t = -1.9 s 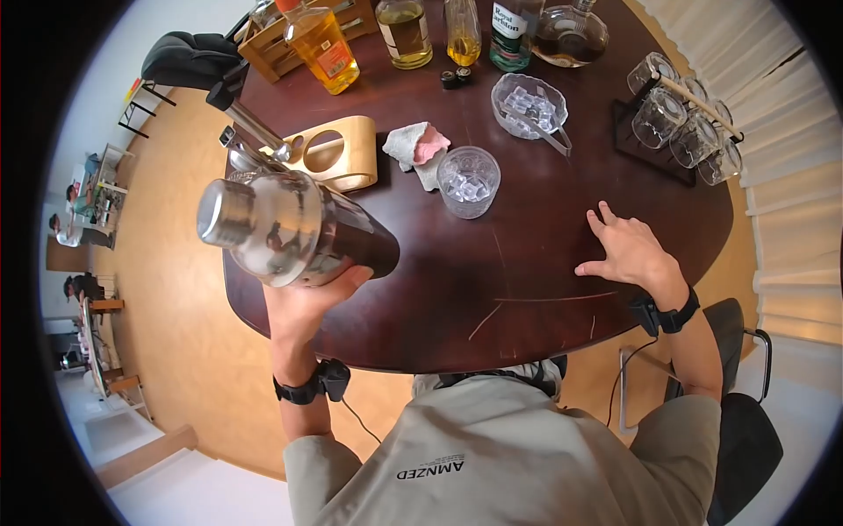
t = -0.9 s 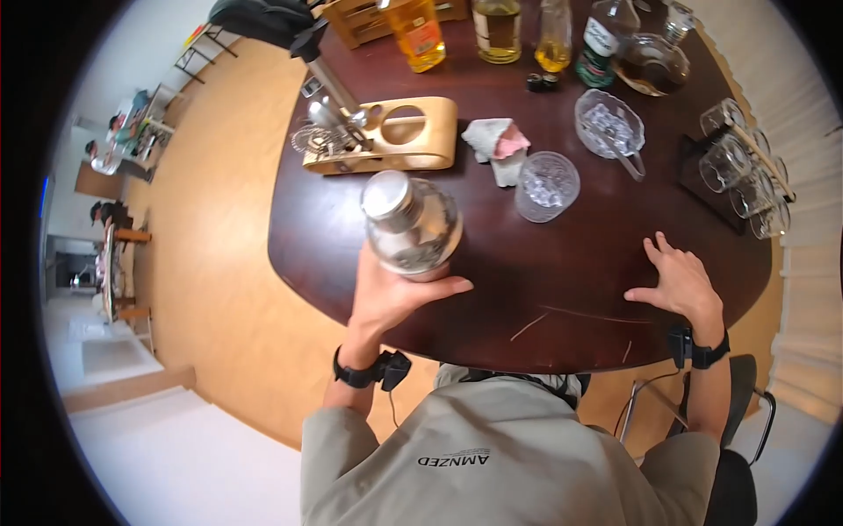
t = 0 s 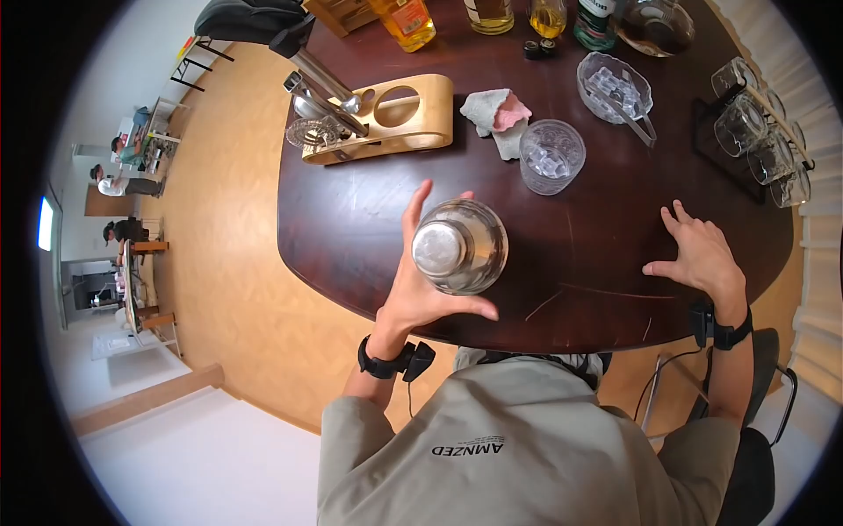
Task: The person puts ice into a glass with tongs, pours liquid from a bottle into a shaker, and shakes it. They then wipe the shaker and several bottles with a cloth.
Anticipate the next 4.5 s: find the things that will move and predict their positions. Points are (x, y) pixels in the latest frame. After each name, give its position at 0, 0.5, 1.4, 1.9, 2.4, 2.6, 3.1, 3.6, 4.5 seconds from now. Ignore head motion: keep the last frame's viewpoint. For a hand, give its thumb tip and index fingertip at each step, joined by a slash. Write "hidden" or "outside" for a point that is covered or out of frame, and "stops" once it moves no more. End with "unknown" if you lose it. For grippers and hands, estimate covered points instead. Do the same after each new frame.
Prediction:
stainless steel cocktail shaker: (460, 247) (457, 243) (590, 262) (659, 243) (651, 261) (649, 262) (658, 256) (672, 265) (659, 217)
left hand: (499, 314)/(433, 183) (499, 295)/(449, 185) (581, 363)/(549, 172) (622, 368)/(567, 148) (606, 322)/(610, 212) (595, 323)/(606, 221) (601, 321)/(605, 188) (612, 329)/(601, 143) (612, 294)/(580, 111)
right hand: (651, 275)/(671, 209) (653, 276)/(671, 209) (548, 376)/(609, 164) (625, 316)/(689, 167) (627, 400)/(677, 122) (624, 335)/(654, 162) (634, 367)/(674, 134) (629, 343)/(702, 153) (619, 338)/(707, 116)

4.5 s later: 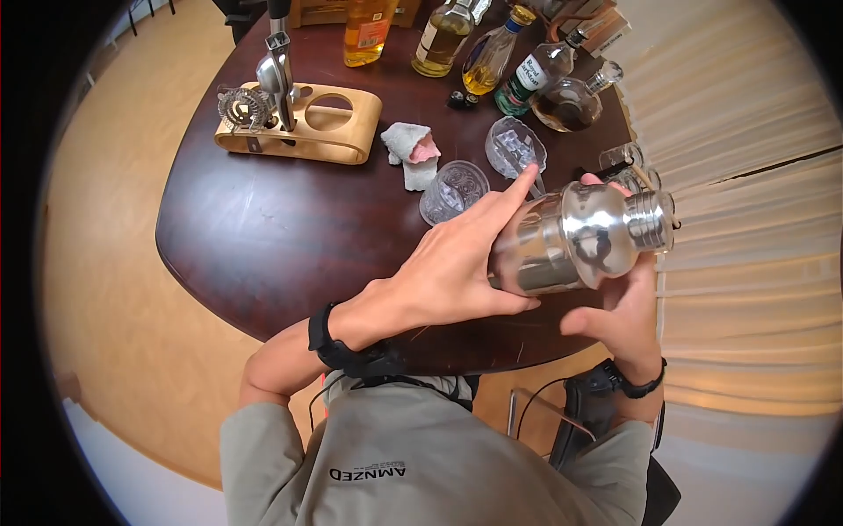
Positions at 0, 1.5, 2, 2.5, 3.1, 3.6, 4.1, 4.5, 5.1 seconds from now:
stainless steel cocktail shaker: (577, 238) (581, 257) (592, 264) (624, 256) (640, 259) (644, 262) (650, 260) (648, 256) (614, 284)
left hand: (525, 300)/(530, 159) (537, 335)/(516, 168) (538, 347)/(517, 170) (528, 336)/(540, 231) (507, 330)/(520, 251) (512, 329)/(527, 257) (512, 331)/(532, 262) (515, 331)/(529, 258) (520, 352)/(536, 266)
right hand: (562, 313)/(618, 180) (595, 350)/(607, 151) (551, 324)/(611, 183) (603, 298)/(632, 212) (618, 287)/(653, 236) (618, 287)/(646, 249) (617, 288)/(649, 247) (614, 278)/(652, 242) (607, 319)/(642, 235)

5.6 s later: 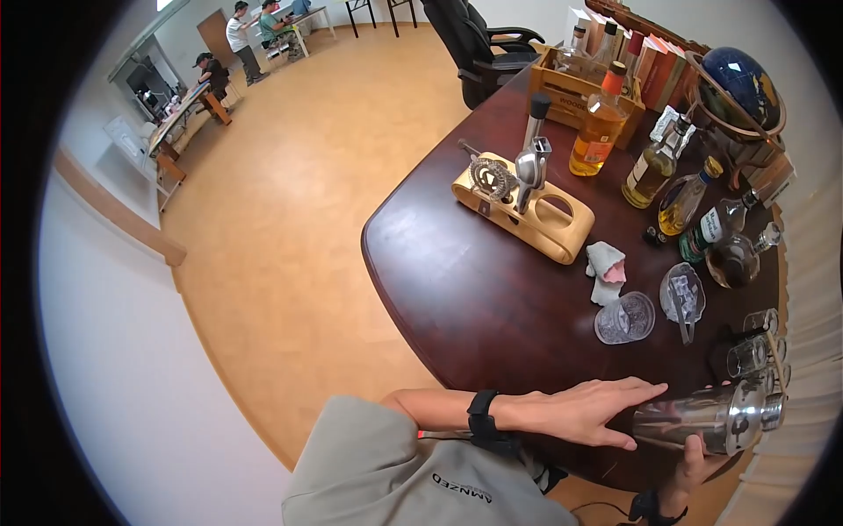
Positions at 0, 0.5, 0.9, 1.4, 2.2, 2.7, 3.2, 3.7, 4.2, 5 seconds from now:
stainless steel cocktail shaker: (707, 419) (707, 418) (712, 416) (724, 423) (727, 426) (724, 425) (721, 433) (715, 426) (701, 431) (693, 428)
right hand: (694, 437)/(744, 401) (686, 436)/(733, 408) (687, 433)/(737, 414) (697, 437)/(736, 411) (699, 435)/(731, 423) (694, 436)/(733, 416) (683, 445)/(724, 424) (699, 436)/(743, 404) (672, 457)/(732, 394) (634, 446)/(687, 399)

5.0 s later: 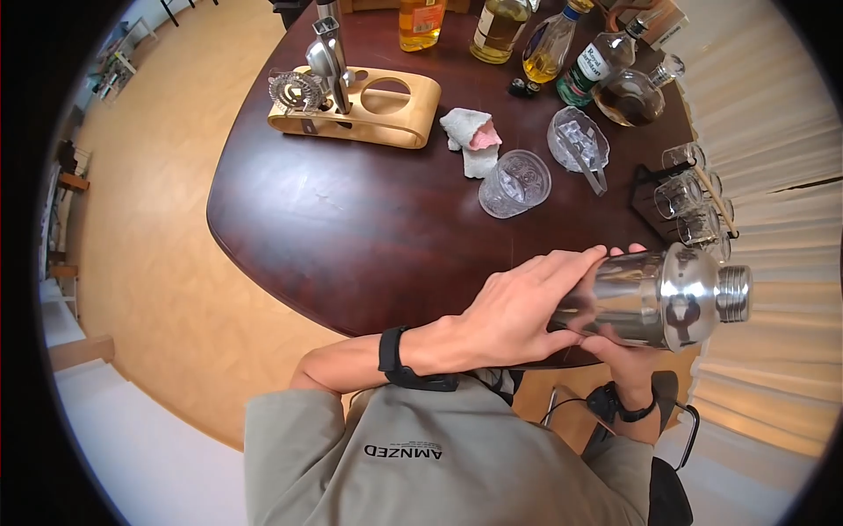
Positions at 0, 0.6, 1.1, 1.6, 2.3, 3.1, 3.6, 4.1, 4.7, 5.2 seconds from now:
stainless steel cocktail shaker: (648, 300) (678, 304) (659, 304) (632, 330) (634, 325) (651, 319) (666, 301) (674, 298) (680, 298) (658, 310)
left hand: (575, 340)/(598, 245) (573, 335)/(591, 250) (588, 354)/(611, 226) (560, 358)/(607, 265) (568, 354)/(603, 270) (573, 363)/(584, 228) (572, 350)/(587, 275) (572, 350)/(594, 278) (577, 354)/(603, 282) (574, 364)/(597, 248)
right hand: (580, 342)/(626, 261) (629, 330)/(688, 263) (595, 351)/(645, 252) (643, 437)/(731, 242) (640, 374)/(704, 248) (617, 351)/(706, 273) (656, 319)/(706, 263) (656, 315)/(718, 262) (659, 311)/(717, 267) (690, 342)/(697, 248)

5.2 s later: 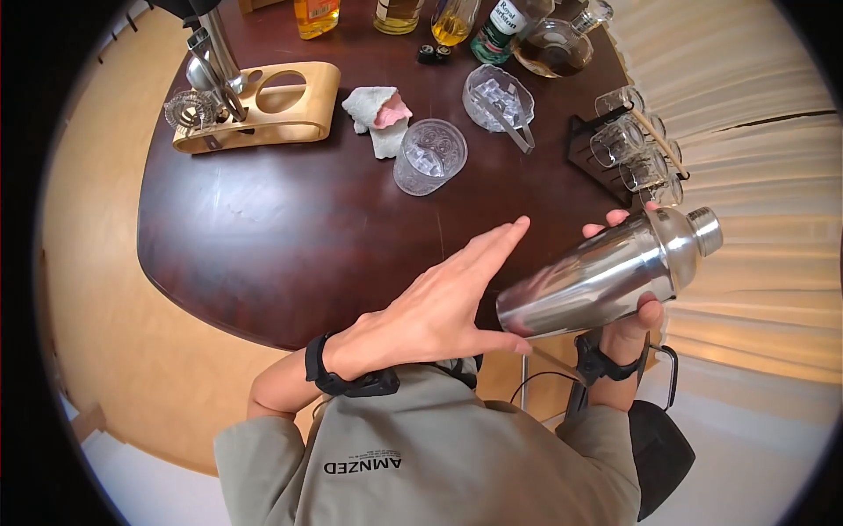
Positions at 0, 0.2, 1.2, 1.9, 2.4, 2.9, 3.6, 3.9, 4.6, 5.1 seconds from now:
stainless steel cocktail shaker: (609, 274) (597, 273) (597, 210) (530, 283) (531, 280) (518, 189) (559, 267) (559, 281) (577, 269) (573, 269)
left hand: (521, 346)/(525, 215) (518, 353)/(527, 230) (519, 282)/(522, 185) (473, 333)/(482, 250) (465, 332)/(479, 247) (459, 257)/(448, 164) (491, 344)/(478, 237) (497, 359)/(491, 265) (505, 358)/(505, 266) (500, 348)/(495, 254)
right hand: (651, 307)/(645, 197) (624, 332)/(624, 184) (526, 276)/(547, 216) (473, 349)/(527, 255) (468, 338)/(521, 256) (463, 253)/(495, 171) (514, 304)/(567, 245) (514, 313)/(548, 265) (534, 291)/(563, 258) (533, 296)/(561, 259)

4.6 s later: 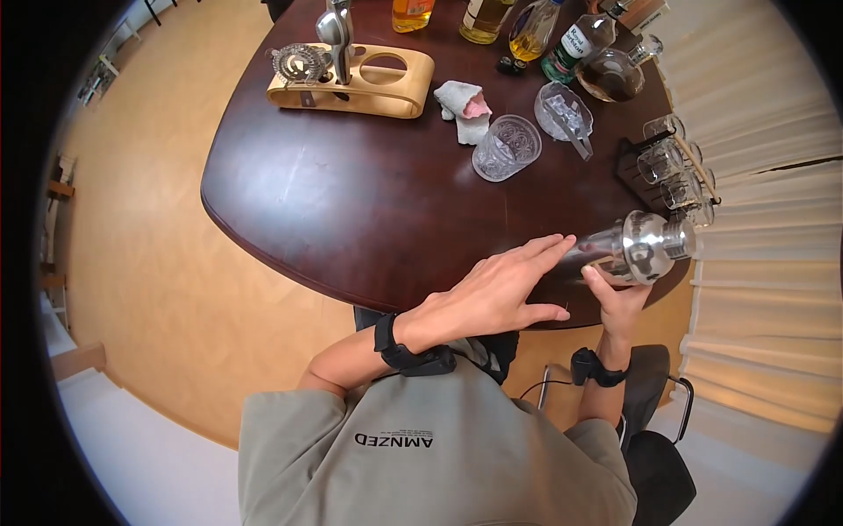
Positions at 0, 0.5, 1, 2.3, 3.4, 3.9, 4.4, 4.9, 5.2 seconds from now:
stainless steel cocktail shaker: (624, 251) (623, 246) (616, 240) (595, 270) (598, 265) (552, 245) (469, 184) (452, 173) (456, 176)
left hand: (562, 316)/(570, 234) (559, 305)/(563, 224) (556, 305)/(559, 222) (556, 327)/(563, 229) (538, 303)/(554, 227) (528, 299)/(539, 220) (495, 245)/(481, 200) (489, 254)/(475, 216) (488, 251)/(475, 214)
right hand: (588, 267)/(613, 242) (589, 265)/(613, 238) (580, 256)/(609, 226) (577, 306)/(622, 211) (607, 298)/(632, 217) (606, 286)/(602, 225) (553, 270)/(578, 241) (602, 234)/(582, 219) (597, 164)/(573, 187)

